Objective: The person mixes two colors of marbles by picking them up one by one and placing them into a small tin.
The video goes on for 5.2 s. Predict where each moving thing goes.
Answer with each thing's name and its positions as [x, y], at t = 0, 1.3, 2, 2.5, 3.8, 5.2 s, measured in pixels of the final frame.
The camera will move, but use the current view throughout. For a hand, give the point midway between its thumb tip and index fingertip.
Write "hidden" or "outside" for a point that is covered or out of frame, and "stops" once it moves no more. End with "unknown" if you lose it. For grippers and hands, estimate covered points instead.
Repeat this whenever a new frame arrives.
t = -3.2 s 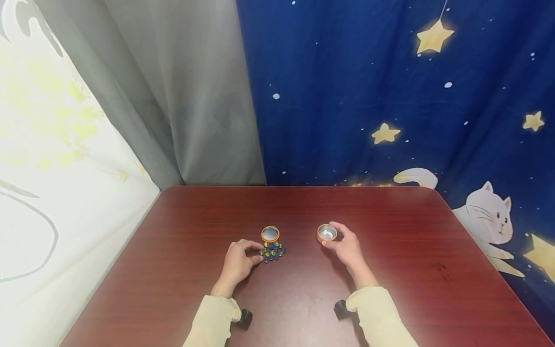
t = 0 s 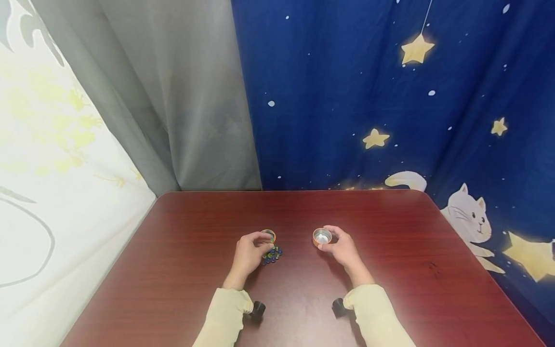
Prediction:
yellow-green glass marble: [271, 241] [295, 234] [310, 236] [312, 238] [314, 239] hidden
left hand: [267, 242] [291, 235] [306, 236] [309, 239] [312, 240] [294, 233]

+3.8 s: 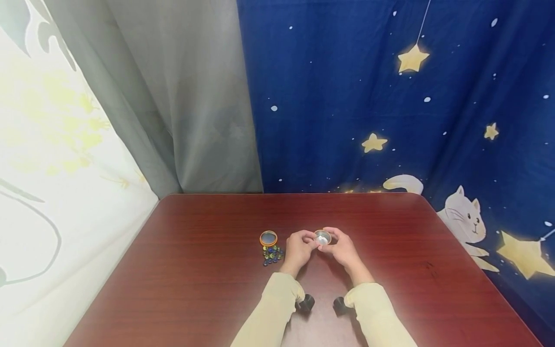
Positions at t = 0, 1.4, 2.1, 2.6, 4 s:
left hand: [313, 240] [296, 233] [282, 242] [276, 244] [261, 263]

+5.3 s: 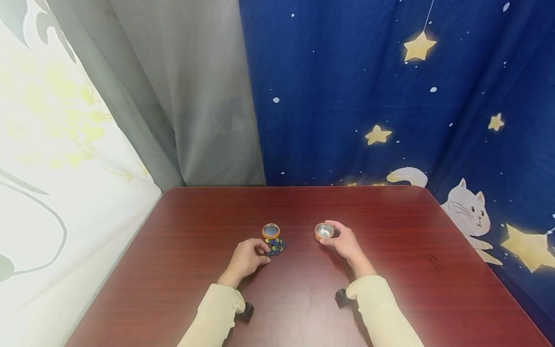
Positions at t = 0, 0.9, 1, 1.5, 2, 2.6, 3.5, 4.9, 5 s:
blue glass marble: [268, 254] [271, 251] [271, 250] [275, 247] [285, 243] [294, 241] [308, 239] [317, 235] [318, 235]
left hand: [264, 257] [266, 254] [267, 252] [271, 249] [282, 245] [290, 244] [304, 240] [313, 237] [313, 236]

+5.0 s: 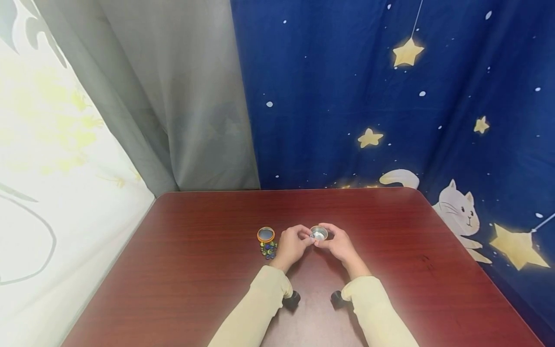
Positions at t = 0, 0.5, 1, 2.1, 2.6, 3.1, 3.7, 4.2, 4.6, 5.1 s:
left hand: [308, 237] [309, 237] [308, 237] [290, 246] [287, 248] [282, 248] [272, 249] [266, 253] [265, 257] [266, 259]

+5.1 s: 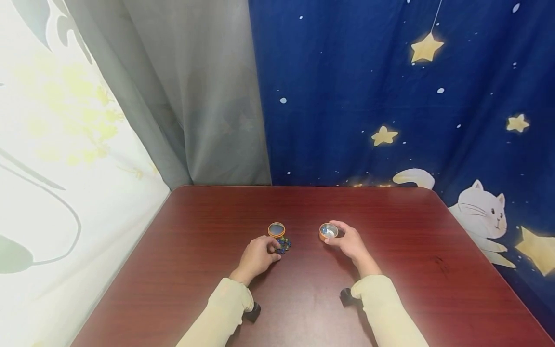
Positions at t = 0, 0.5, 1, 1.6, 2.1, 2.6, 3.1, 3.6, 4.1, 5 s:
blue glass marble: hidden [278, 251] [279, 250] [278, 250] [279, 245] [284, 242] [294, 239] [301, 239] [306, 239] [315, 237]
left hand: [275, 253] [275, 254] [275, 252] [274, 252] [275, 248] [281, 244] [291, 241] [297, 241] [303, 241] [311, 239]

